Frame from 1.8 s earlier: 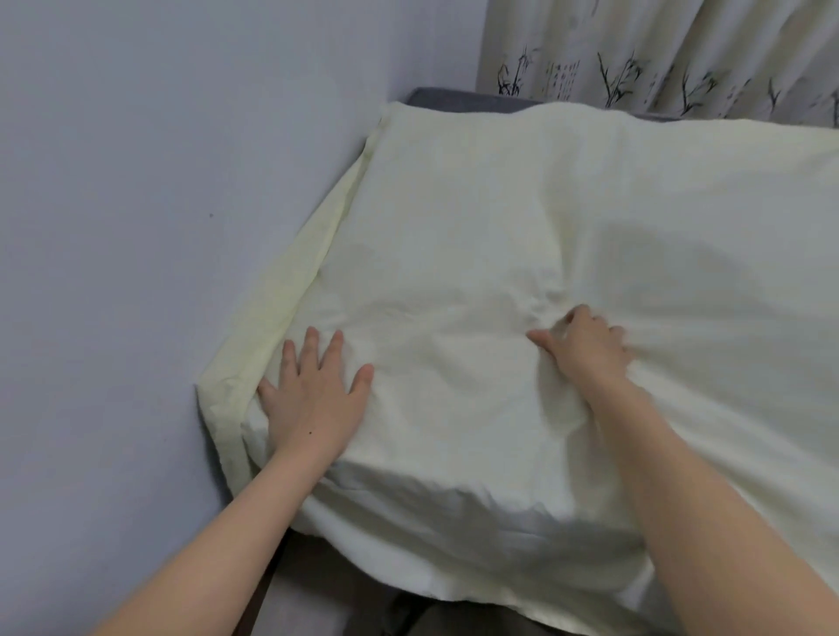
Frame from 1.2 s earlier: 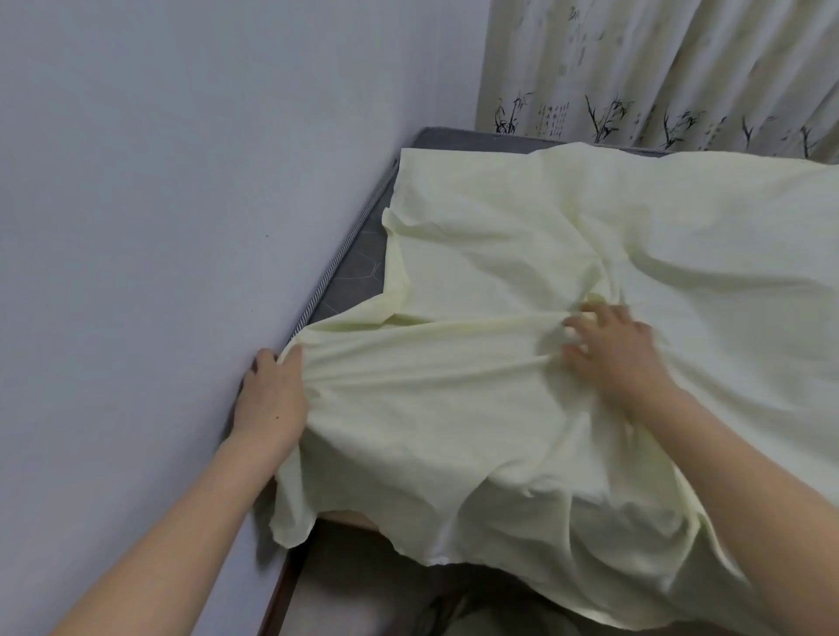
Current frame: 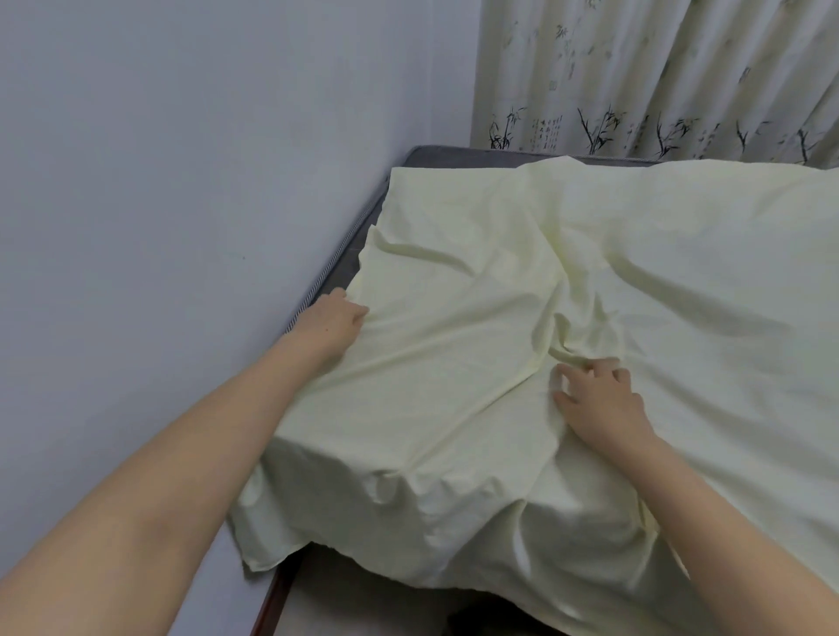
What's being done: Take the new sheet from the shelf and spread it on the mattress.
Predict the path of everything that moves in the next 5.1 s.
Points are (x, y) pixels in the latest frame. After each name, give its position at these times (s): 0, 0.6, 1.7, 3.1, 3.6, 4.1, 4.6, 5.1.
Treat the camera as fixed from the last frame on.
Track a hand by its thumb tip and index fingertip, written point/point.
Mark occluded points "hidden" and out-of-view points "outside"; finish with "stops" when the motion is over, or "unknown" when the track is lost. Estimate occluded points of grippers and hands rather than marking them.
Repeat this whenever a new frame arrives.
pale yellow bed sheet: (583, 361) (529, 340) (521, 328) (601, 383) (602, 379) (578, 392) (583, 357) (562, 349)
left hand: (357, 313)/(359, 317) (328, 256)/(330, 254) (337, 315)/(317, 306) (350, 517)/(351, 525) (322, 492)/(270, 495) (247, 497)/(212, 501) (339, 306)/(345, 300) (346, 276)/(354, 275)
right hand: (557, 389)/(559, 368) (546, 315)/(565, 319) (539, 358)/(544, 333) outside (626, 612)/(643, 625) (546, 589)/(545, 598) (507, 411)/(505, 379) (503, 411)/(501, 375)

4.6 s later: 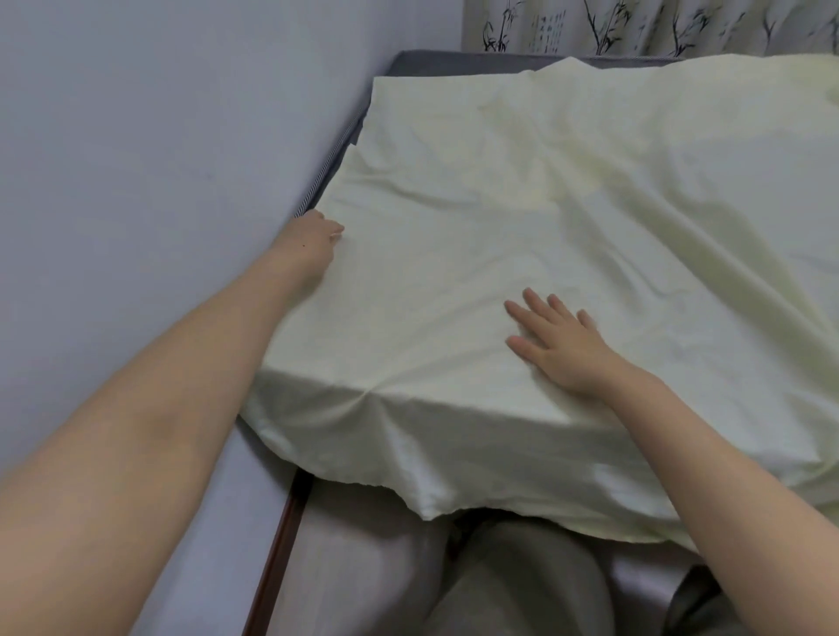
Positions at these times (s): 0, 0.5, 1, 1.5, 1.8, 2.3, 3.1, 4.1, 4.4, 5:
pale yellow bed sheet: (590, 275) (566, 270) (550, 263) (537, 264) (539, 293) (552, 302) (560, 298) (530, 309) (531, 303) (523, 305)
left hand: (326, 233)/(332, 228) (331, 203)/(340, 202) (315, 189)/(313, 183) (281, 314)/(263, 290) (245, 391)/(260, 395) (259, 435)/(248, 433) (314, 419)/(341, 431) (321, 416)/(336, 415) (302, 400)/(331, 401) (292, 396)/(294, 384)
right hand: (509, 335)/(506, 303) (505, 335)/(502, 299) (470, 321)/(466, 285) (468, 395)/(439, 369) (463, 405)/(463, 405) (491, 471)/(465, 447) (500, 472)/(502, 466) (498, 471)/(510, 444) (505, 469)/(518, 451) (503, 468)/(508, 431)

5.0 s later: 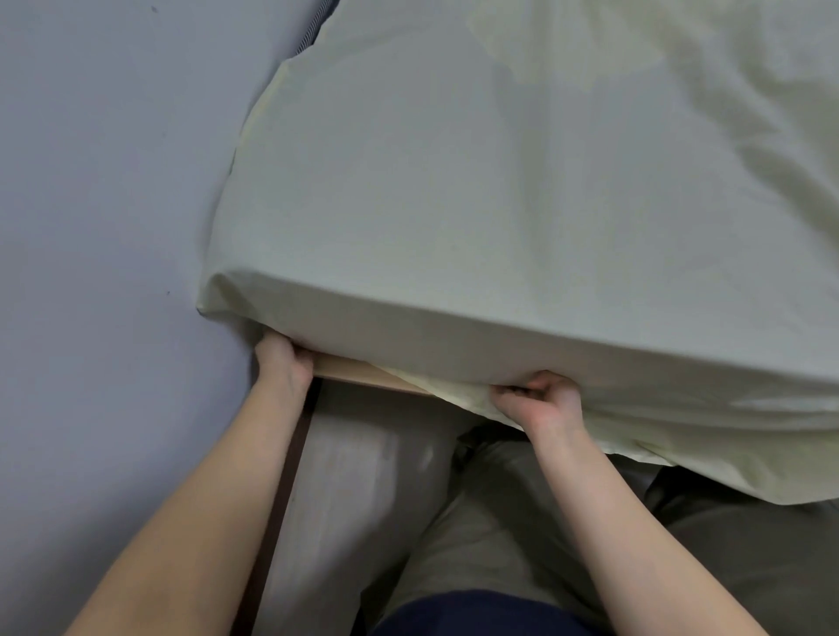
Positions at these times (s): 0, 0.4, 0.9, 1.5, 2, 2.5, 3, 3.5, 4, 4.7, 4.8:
pale yellow bed sheet: (557, 210) (554, 207) (549, 215) (548, 216) (555, 215) (552, 216) (578, 216) (629, 210) (811, 201) outside outside
left hand: (290, 311)/(291, 298) (271, 300)/(283, 284) (425, 395)/(433, 378) (435, 383)/(434, 375) (453, 405)/(456, 375) (452, 395)/(449, 386) (489, 389)/(488, 369) (483, 379)/(488, 353) (663, 404)/(609, 389) outside outside
right hand: (520, 389)/(525, 352) (518, 387)/(522, 352) (518, 386)/(532, 357) (519, 387)/(523, 360) (518, 387)/(527, 366) (518, 388)/(525, 362) (528, 397)/(525, 378) (774, 425)/(754, 420) outside outside outside

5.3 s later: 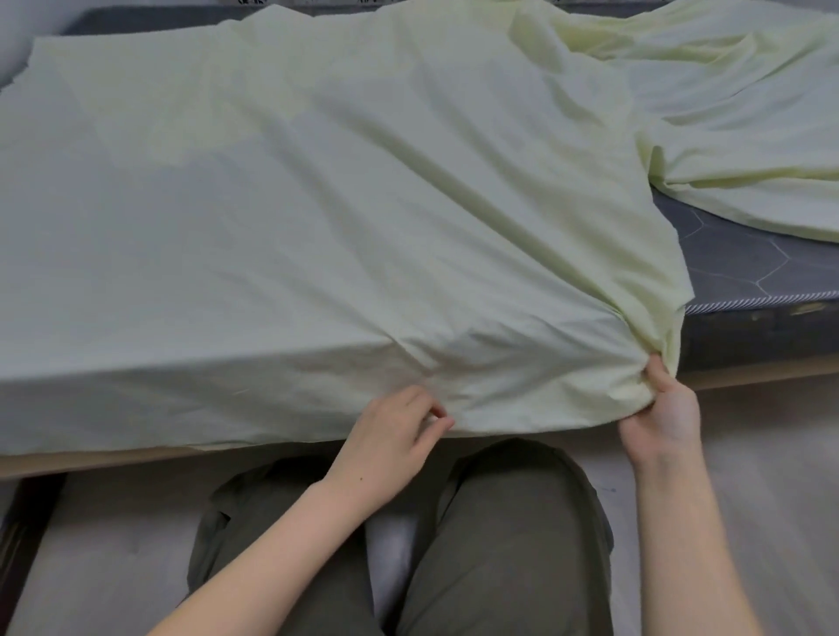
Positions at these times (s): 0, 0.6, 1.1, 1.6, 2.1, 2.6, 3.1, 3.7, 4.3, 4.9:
pale yellow bed sheet: (393, 210) (378, 224) (353, 238) (332, 246) (324, 261) (328, 266) (330, 265) (330, 262) (325, 261) (334, 274)
left hand: (450, 417)/(441, 417) (406, 451)/(411, 437) (263, 435)/(261, 425) (251, 430)/(255, 434) (264, 422)/(261, 432) (245, 434)/(260, 437) (226, 394)/(258, 397) (220, 428)/(259, 423) (207, 410)/(230, 397) (178, 441)/(207, 430)
right hand: (644, 349)/(627, 337) (585, 378)/(607, 384) (376, 436)/(370, 410) (406, 420)/(427, 435) (391, 445)/(400, 437) (423, 418)/(416, 423) (392, 413)/(404, 395) (405, 413)/(409, 389) stops

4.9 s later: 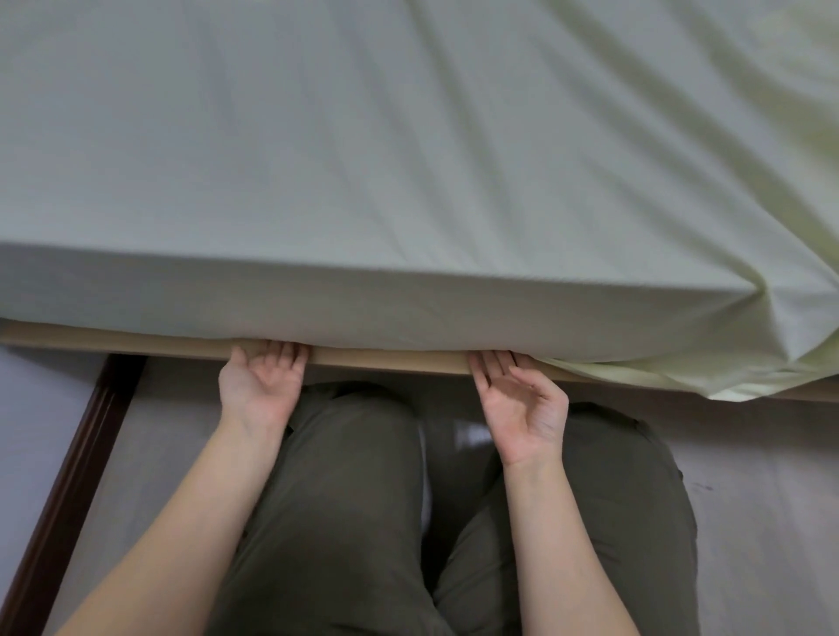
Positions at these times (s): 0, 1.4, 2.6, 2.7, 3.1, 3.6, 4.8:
pale yellow bed sheet: (439, 177) (669, 68) outside outside outside outside outside
left hand: (246, 347)/(275, 339) (696, 251)/(701, 192) (670, 252)/(646, 212) (715, 196)/(659, 182) outside outside outside
right hand: (500, 371)/(510, 336) (819, 210)/(831, 167) outside outside outside outside outside

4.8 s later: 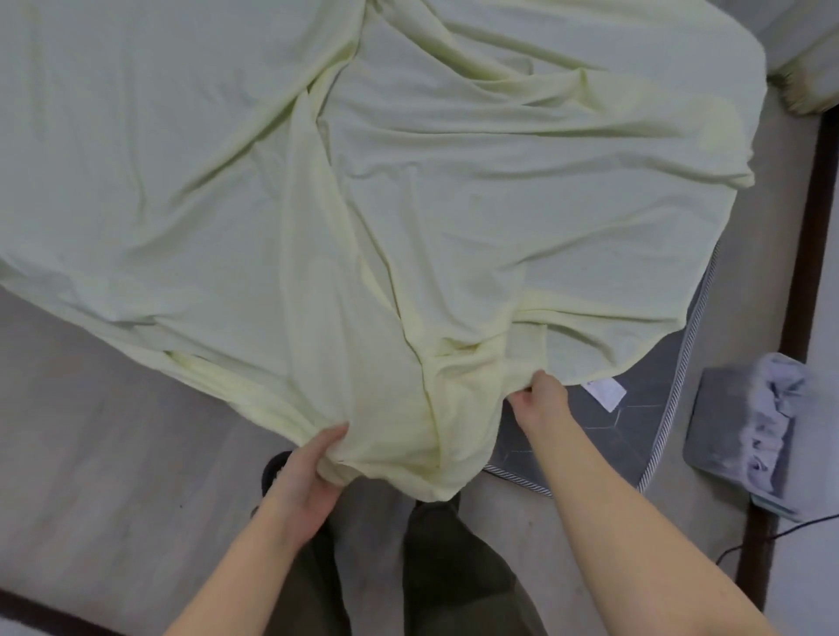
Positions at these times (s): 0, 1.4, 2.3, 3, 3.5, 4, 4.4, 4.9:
pale yellow bed sheet: (361, 197) (433, 235) (368, 224) (298, 211) (250, 253) (260, 235) (270, 224) (253, 231)
left hand: (353, 424)/(356, 415) (403, 463)/(375, 435) (268, 418)/(256, 389) (232, 333)/(237, 302) (189, 335)/(141, 322) (192, 332)/(196, 332) (199, 328)/(208, 333) (173, 344)/(178, 331)
right hand: (520, 372)/(517, 375) (563, 435)/(563, 439) (349, 410)/(336, 356) (361, 398)/(329, 372) (340, 403)/(302, 380) (276, 390)/(279, 391) (273, 396)/(271, 378) (194, 359)/(193, 346)

